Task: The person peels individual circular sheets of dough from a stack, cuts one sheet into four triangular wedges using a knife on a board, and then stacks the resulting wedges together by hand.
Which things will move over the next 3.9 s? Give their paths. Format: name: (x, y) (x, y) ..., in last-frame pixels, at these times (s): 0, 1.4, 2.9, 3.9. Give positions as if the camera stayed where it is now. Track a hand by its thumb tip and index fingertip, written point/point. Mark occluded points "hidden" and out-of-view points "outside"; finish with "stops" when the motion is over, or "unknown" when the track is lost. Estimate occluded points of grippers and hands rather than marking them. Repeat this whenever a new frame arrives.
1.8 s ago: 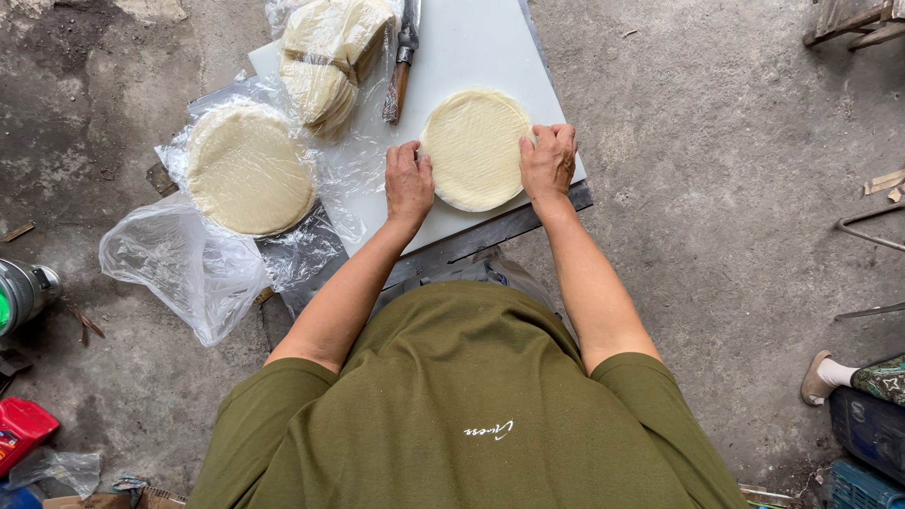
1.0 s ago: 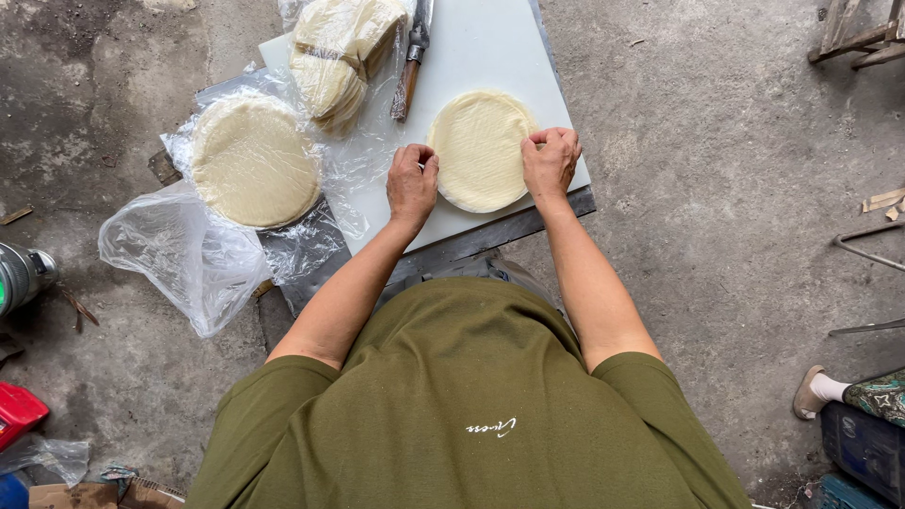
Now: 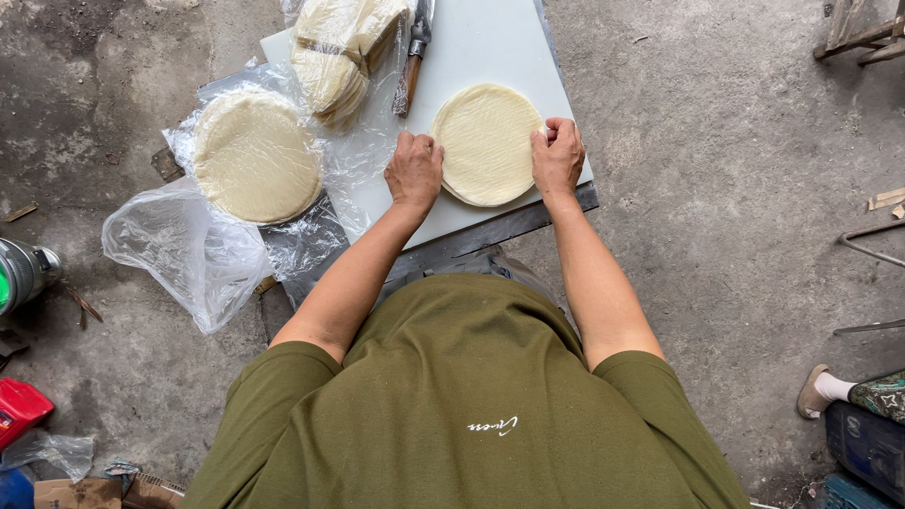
wooden-handled knife: (417, 45) (417, 45) (417, 45) (405, 27)
small stack of pale dough sheets: (486, 144) (486, 144) (483, 147) (463, 143)
left hand: (441, 150)/(432, 149) (435, 147)/(427, 149) (432, 151)/(419, 142) (314, 244)/(314, 239)
right hand: (534, 134)/(549, 125) (537, 136)/(545, 127) (527, 143)/(542, 133) (402, 52)/(412, 68)

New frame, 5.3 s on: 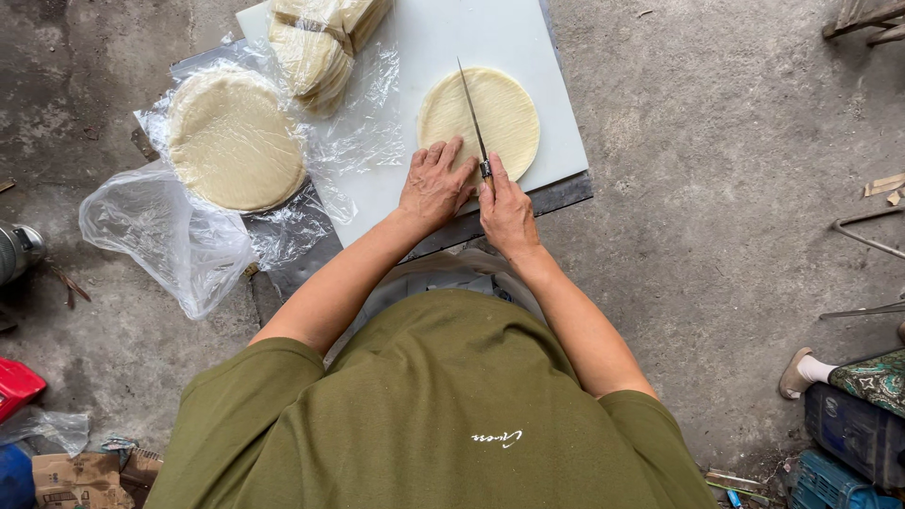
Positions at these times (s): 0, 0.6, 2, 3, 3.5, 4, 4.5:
left hand: (469, 191)/(473, 158) (467, 186)/(470, 158) (461, 152)/(490, 101) (470, 151)/(487, 109) (467, 152)/(488, 111) (461, 143)/(487, 109) (461, 143)/(484, 106)
right hand: (483, 186)/(495, 150) (484, 185)/(494, 148) (485, 182)/(497, 144) (484, 183)/(505, 159) (492, 177)/(499, 173) (498, 193)/(505, 189) (497, 200)/(506, 199)

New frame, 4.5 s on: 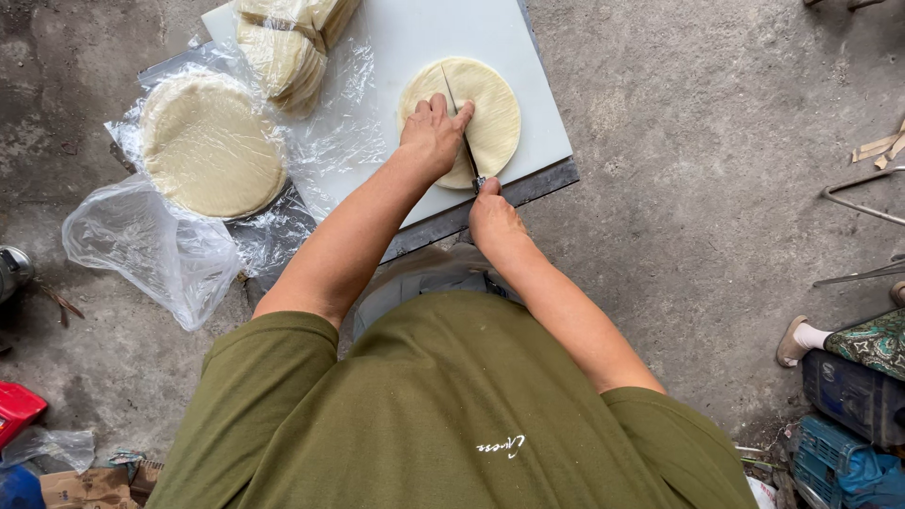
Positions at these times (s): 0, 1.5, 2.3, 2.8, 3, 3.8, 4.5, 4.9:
wooden-handled knife: (472, 158) (490, 237) (506, 161) (507, 155) (508, 153) (465, 161) (485, 182) (483, 193)
left hand: (446, 139)/(468, 99) (439, 131)/(471, 89) (433, 115)/(399, 85) (440, 119)/(411, 101) (436, 111)/(422, 106) (437, 86)/(422, 90) (434, 120)/(421, 89) (431, 96)/(431, 71)
right hand: (486, 196)/(495, 194) (515, 276)/(524, 266) (518, 220)/(520, 178) (521, 226)/(510, 173) (523, 227)/(511, 171) (479, 204)/(492, 158) (502, 232)/(511, 186) (500, 253)/(510, 212)

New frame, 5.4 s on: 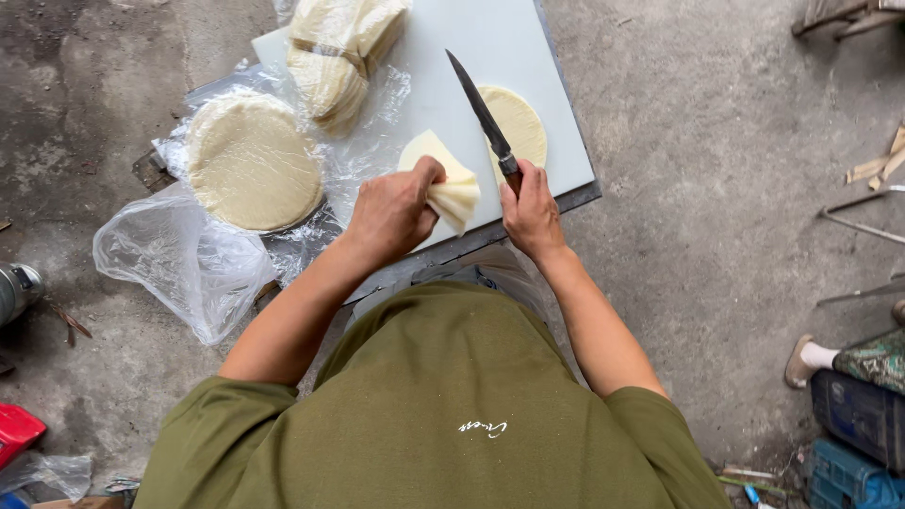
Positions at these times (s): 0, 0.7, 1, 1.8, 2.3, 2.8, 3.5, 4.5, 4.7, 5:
wooden-handled knife: (496, 139) (444, 29) stops
small stack of pale dough sheets: (443, 180) (517, 228) (485, 190) (525, 72) (526, 66) (523, 78) (505, 88) (542, 97) (545, 100) (550, 109)
left hand: (432, 199)/(433, 178) (517, 251)/(500, 230) (460, 202)/(448, 189) (537, 123)/(547, 121) (539, 109)/(549, 114) (548, 124)/(556, 137) (539, 129)/(501, 102) (522, 179)/(500, 159) (529, 169)/(506, 148) (547, 118)/(490, 99)
right hand: (505, 186)/(520, 161) (563, 191)/(480, 207) (512, 183)/(496, 173) (504, 44)/(493, 14) (500, 31)/outside (504, 33)/outside (505, 91)/(484, 63) (520, 81)/(527, 55) (520, 87)/(529, 59) (525, 94)/(529, 61)

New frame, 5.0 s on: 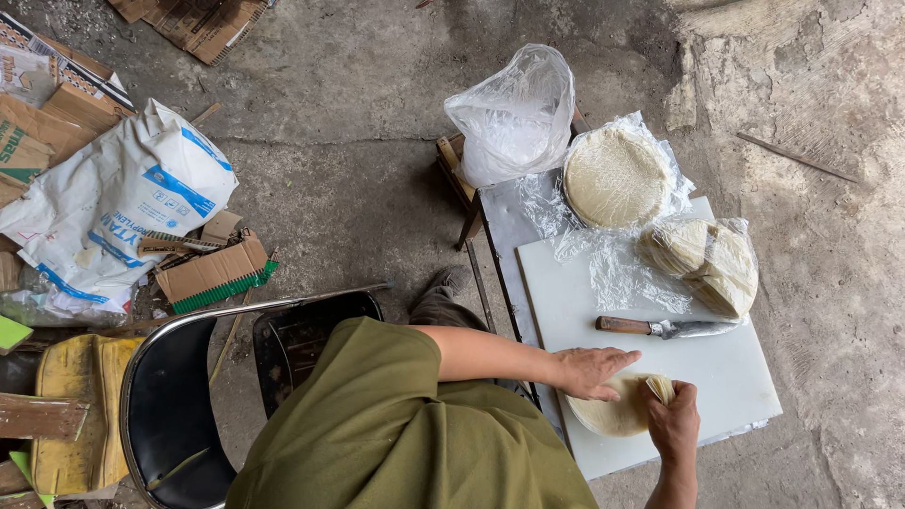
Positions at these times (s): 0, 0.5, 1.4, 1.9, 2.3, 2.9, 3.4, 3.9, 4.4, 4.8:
wooden-handled knife: (667, 328) (667, 328) (667, 328) (667, 328) (667, 328) (667, 328) (667, 328) (667, 328) (681, 338) (684, 437)
small stack of pale dough sheets: (619, 404) (646, 417) (666, 376) (657, 366) (671, 372) (671, 372) (670, 371) (668, 371) (668, 371) (662, 377)
left hand: (620, 400)/(641, 350) (618, 408)/(624, 396) (636, 342)/(661, 328) (614, 378)/(654, 352) (609, 334)/(628, 323) (612, 337)/(631, 323) (613, 335)/(631, 320) (614, 331)/(628, 318) (616, 330)/(628, 314) (630, 376)/(647, 366)
right hand: (644, 382)/(667, 389) (678, 418)/(709, 427) (681, 389)/(730, 401) (632, 374)/(675, 365) (609, 353)/(657, 323) (618, 360)/(655, 323) (618, 357)/(657, 318) (642, 323)/(671, 319) (678, 325)/(680, 326) (687, 459)/(703, 457)

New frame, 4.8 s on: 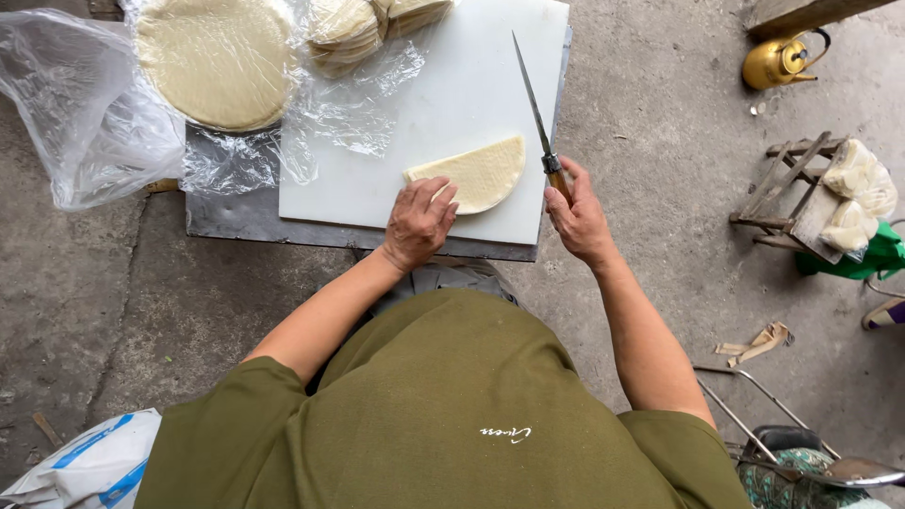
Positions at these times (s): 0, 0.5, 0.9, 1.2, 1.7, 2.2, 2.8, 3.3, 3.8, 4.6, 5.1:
wooden-handled knife: (544, 141) (526, 188) (528, 183) (528, 182) (532, 180) (532, 181) (531, 178) (527, 181) (516, 181) (509, 190) (543, 215)
left hand: (454, 208)/(451, 187) (495, 194)/(489, 170) (489, 183)/(484, 161) (490, 184)/(486, 160) (488, 184)/(484, 162) (466, 174)/(462, 155) (486, 181)/(481, 160) (479, 181)/(482, 155) (473, 195)/(484, 155) stops
right hand: (550, 192)/(557, 170) (539, 223)/(539, 187) (537, 221)/(530, 186) (535, 224)/(528, 187) (539, 221)/(531, 186) (541, 221)/(533, 189) (540, 221)/(533, 187) (536, 220)/(528, 189) (541, 216)/(544, 210) (530, 224)/(533, 216) (569, 243)/(573, 252)

